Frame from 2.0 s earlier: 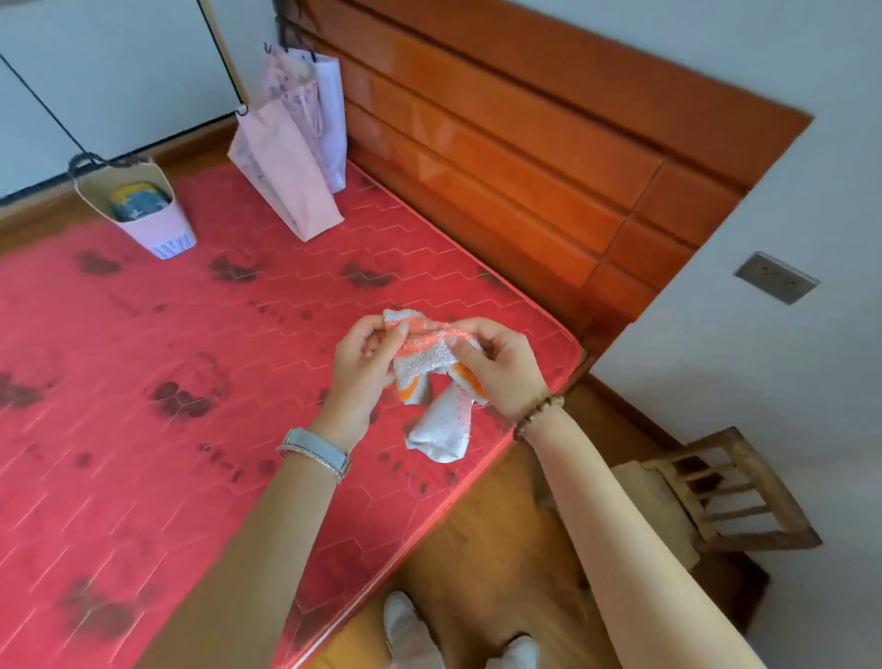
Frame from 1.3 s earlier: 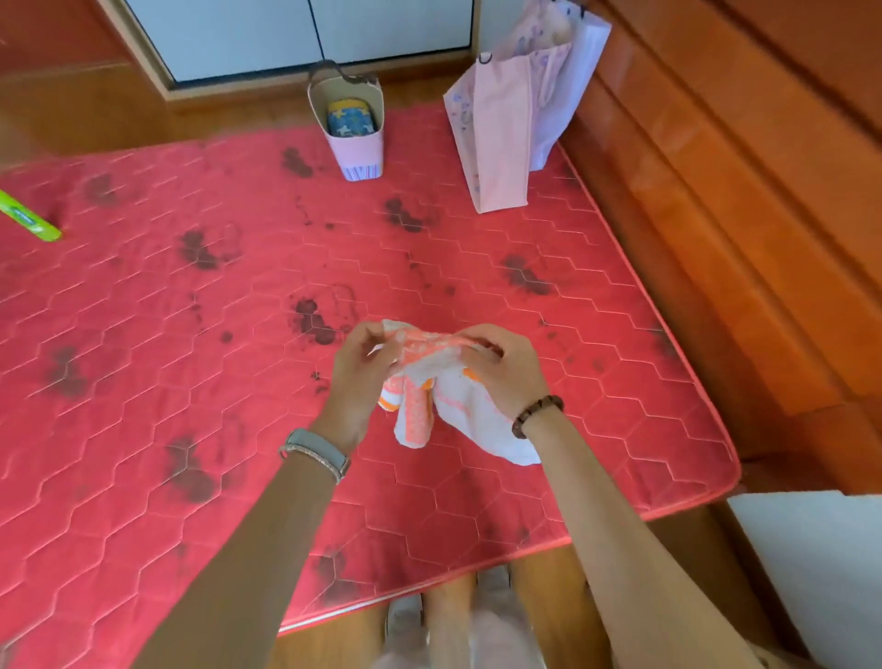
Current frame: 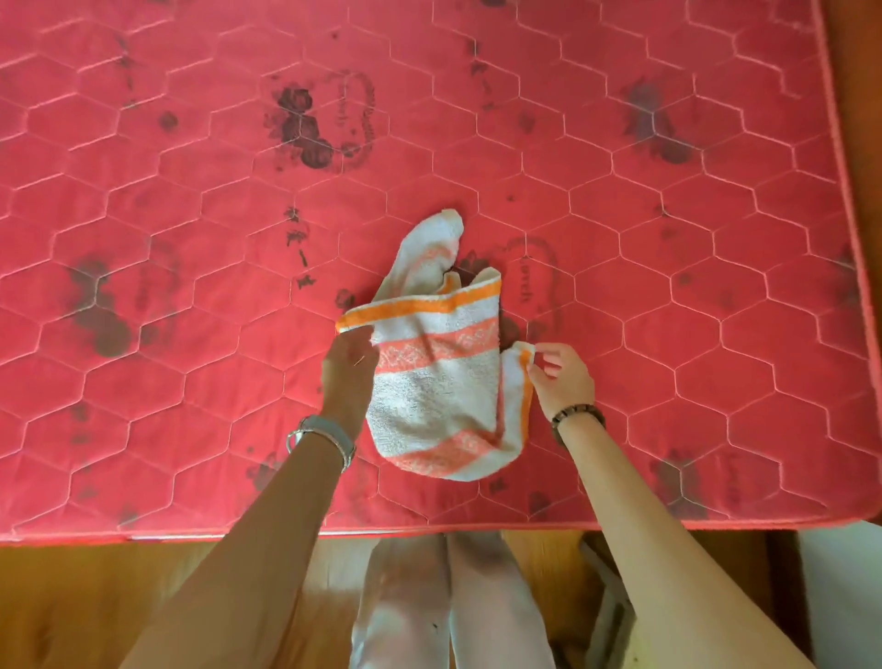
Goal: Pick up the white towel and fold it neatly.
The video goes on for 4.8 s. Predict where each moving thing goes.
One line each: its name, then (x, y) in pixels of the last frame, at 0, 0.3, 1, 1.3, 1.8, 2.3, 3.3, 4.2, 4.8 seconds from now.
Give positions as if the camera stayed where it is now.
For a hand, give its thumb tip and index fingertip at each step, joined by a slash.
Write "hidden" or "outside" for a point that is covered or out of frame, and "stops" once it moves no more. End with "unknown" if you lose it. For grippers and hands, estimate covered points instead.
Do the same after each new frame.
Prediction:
white towel with orange stripes: (434, 375) (445, 376) (456, 375) (473, 334) (513, 153) hidden outside (402, 357) (400, 335)
left hand: (373, 349)/(372, 329) (442, 299)/(445, 285) (468, 287)/(461, 290) (436, 272)/(423, 252) outside/(346, 47) unknown
right hand: (527, 356)/(535, 349) (520, 354)/(535, 343) (542, 339)/(543, 353) (590, 275)/(585, 293) outside unknown

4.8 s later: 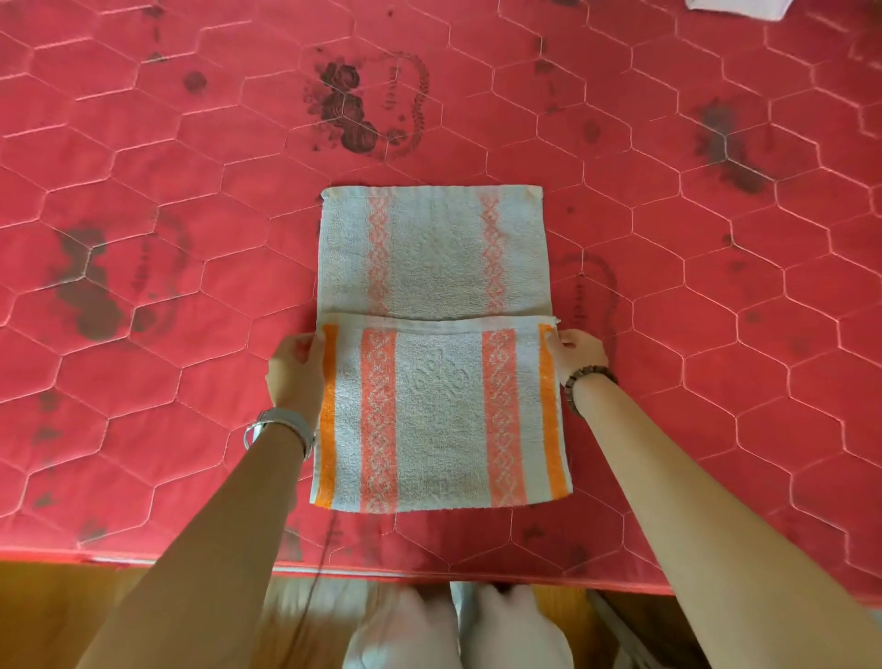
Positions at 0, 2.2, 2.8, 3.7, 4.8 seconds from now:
white towel with orange stripes: (436, 352) (434, 360) (434, 363) (435, 361) (455, 371)
left hand: (321, 328)/(321, 335) (380, 393)/(356, 346) (380, 459)/(365, 406) (320, 505)/(337, 480) (327, 306)/(321, 314)
right hand: (551, 331)/(551, 338) (491, 403)/(510, 361) (515, 472)/(529, 423) (552, 490)/(541, 468) (579, 323)/(577, 324)

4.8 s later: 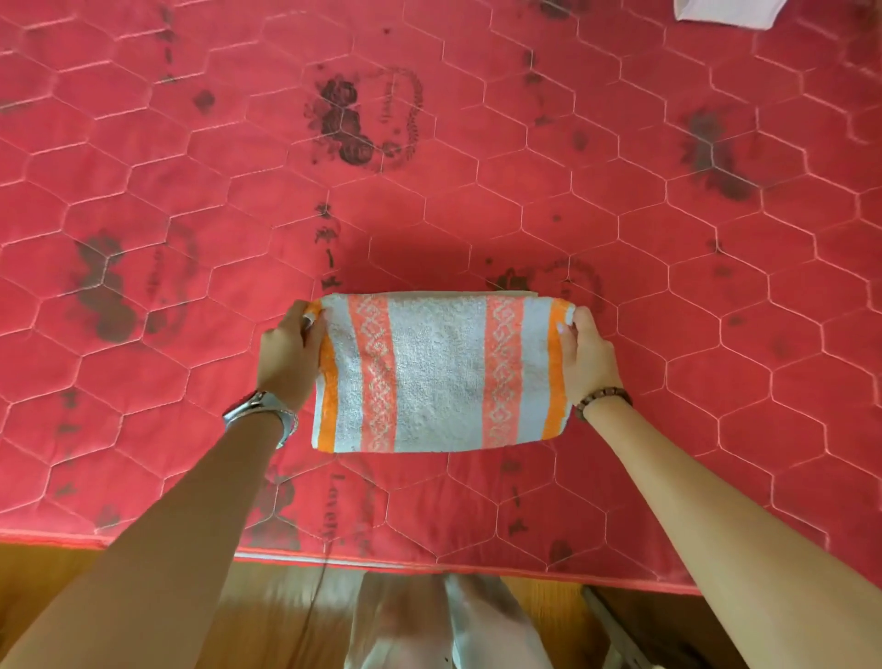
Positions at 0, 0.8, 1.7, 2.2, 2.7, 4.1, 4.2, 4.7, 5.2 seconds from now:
white towel with orange stripes: (442, 371) (432, 356) (426, 367) (427, 367) (425, 366) (426, 370) (426, 370) (429, 363) (436, 354)
left hand: (322, 310)/(317, 317) (319, 291)/(322, 315) (301, 389)/(295, 398) (387, 342)/(383, 308) (379, 315)/(365, 281) unknown
right hand: (560, 326)/(559, 327) (541, 290)/(546, 300) (536, 381)/(544, 384) (464, 344)/(464, 304) (460, 314)/(474, 277) unknown

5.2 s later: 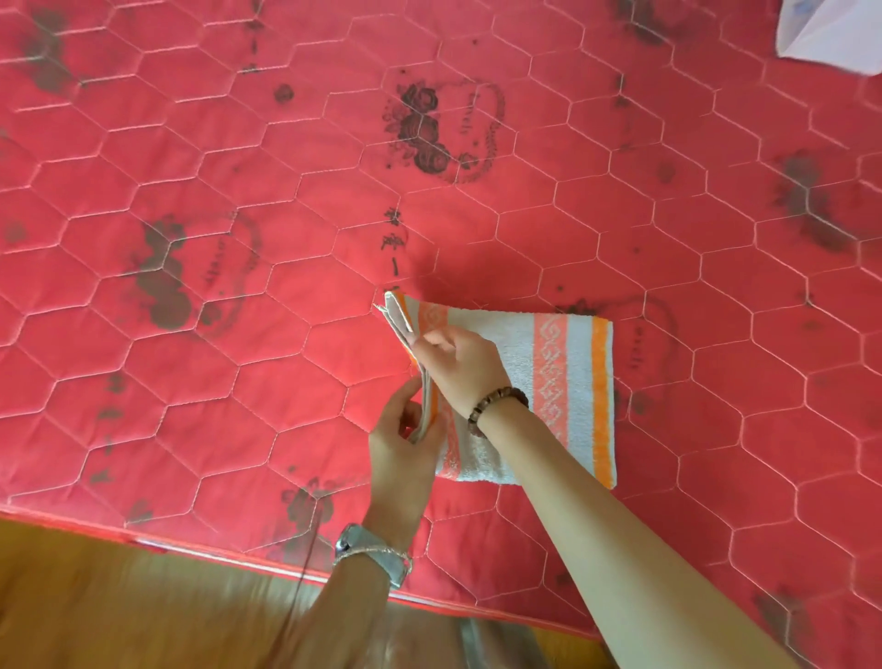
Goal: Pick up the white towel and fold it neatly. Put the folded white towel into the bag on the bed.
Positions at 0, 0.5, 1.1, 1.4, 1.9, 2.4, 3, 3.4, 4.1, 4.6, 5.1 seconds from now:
white towel with orange stripes: (513, 386) (544, 381) (559, 397) (562, 403) (548, 399) (549, 402) (553, 404) (550, 404) (568, 405) (715, 409) hidden
left hand: (442, 409)/(434, 378) (537, 460)/(564, 406) (587, 469)/(592, 449) (531, 386)/(530, 347) (536, 370)/(526, 327) (522, 446)/(504, 392) (510, 396)/(485, 376) (521, 375)/(501, 397) (527, 363)/(526, 365) (633, 307)/(613, 343) unknown
right hand: (413, 336)/(422, 359) (556, 343)/(555, 334) (616, 386)/(618, 362) (603, 376)/(605, 332) (558, 372)/(574, 329) (569, 437)/(583, 392) (610, 403)/(621, 392) (590, 381)/(596, 391) (620, 385)/(631, 389) (844, 370)/(822, 364) unknown

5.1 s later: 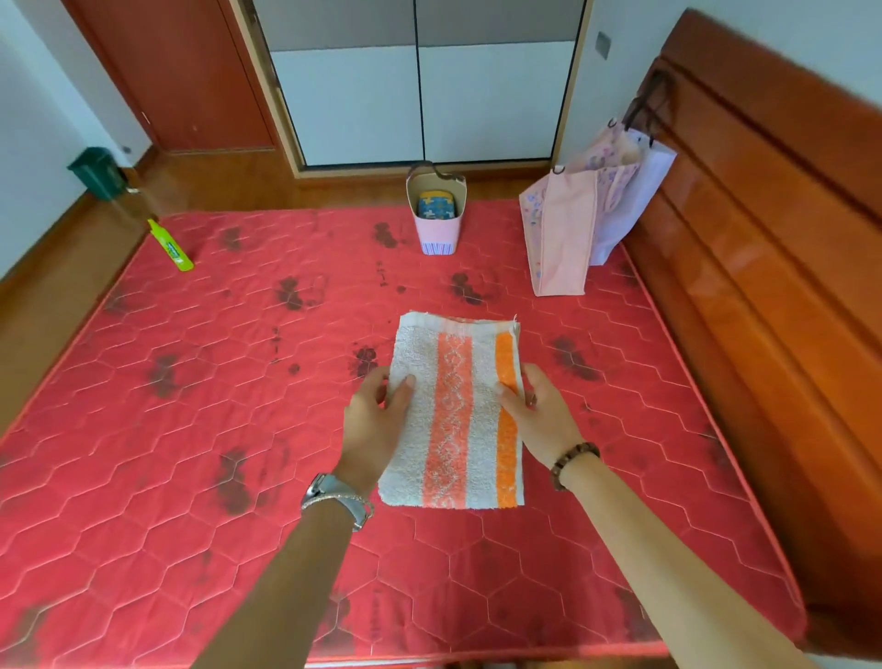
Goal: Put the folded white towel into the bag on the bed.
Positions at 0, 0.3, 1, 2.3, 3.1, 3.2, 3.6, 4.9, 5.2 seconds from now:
white towel with orange stripes: (453, 411) (437, 402) (234, 510) outside outside outside outside outside outside
left hand: (410, 375)/(406, 389) (380, 373)/(381, 387) (123, 503)/(150, 530) unknown
right hand: (496, 383)/(500, 390) (479, 358)/(476, 343) (280, 437)/(287, 407) unknown

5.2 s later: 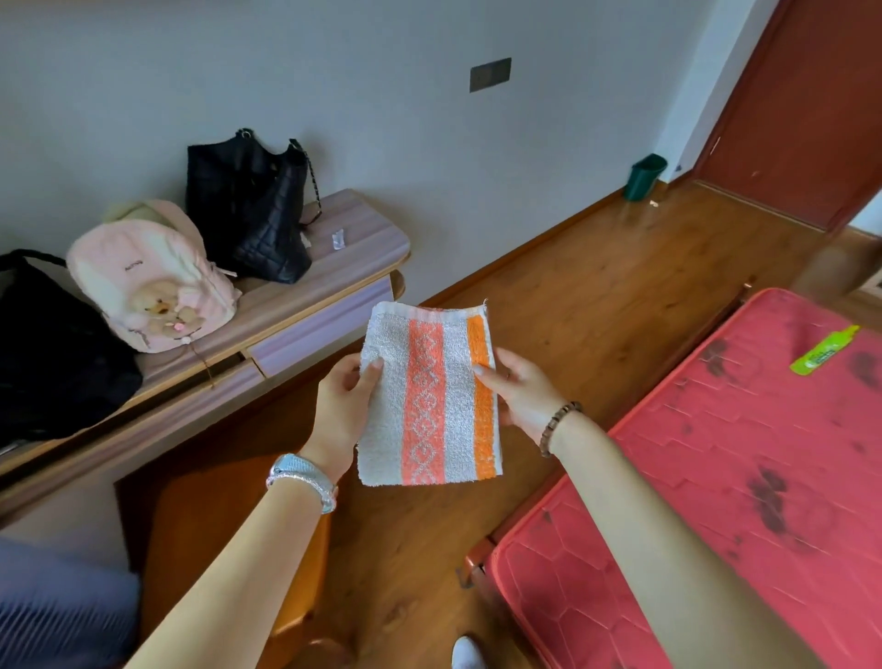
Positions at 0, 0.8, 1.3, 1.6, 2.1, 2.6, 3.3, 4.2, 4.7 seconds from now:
white towel with orange stripes: (427, 395) (481, 276) (501, 238) (539, 219) (618, 184) (666, 174) (681, 133) (748, 122) (779, 115)
left hand: (379, 357)/(385, 360) (457, 233)/(460, 241) (486, 196)/(490, 201) (526, 179)/(528, 187) (606, 147)/(608, 154) (657, 142)/(658, 151) (676, 104)/(676, 113) (740, 96)/(740, 99) (773, 90)/(775, 90)
right hand: (472, 365)/(465, 355) (520, 270)/(526, 269) (537, 232)/(546, 238) (576, 214)/(582, 218) (659, 180)/(661, 180) (706, 174)/(708, 169) (715, 130)/(718, 127) (783, 117)/(785, 119) (812, 114)/(813, 118)

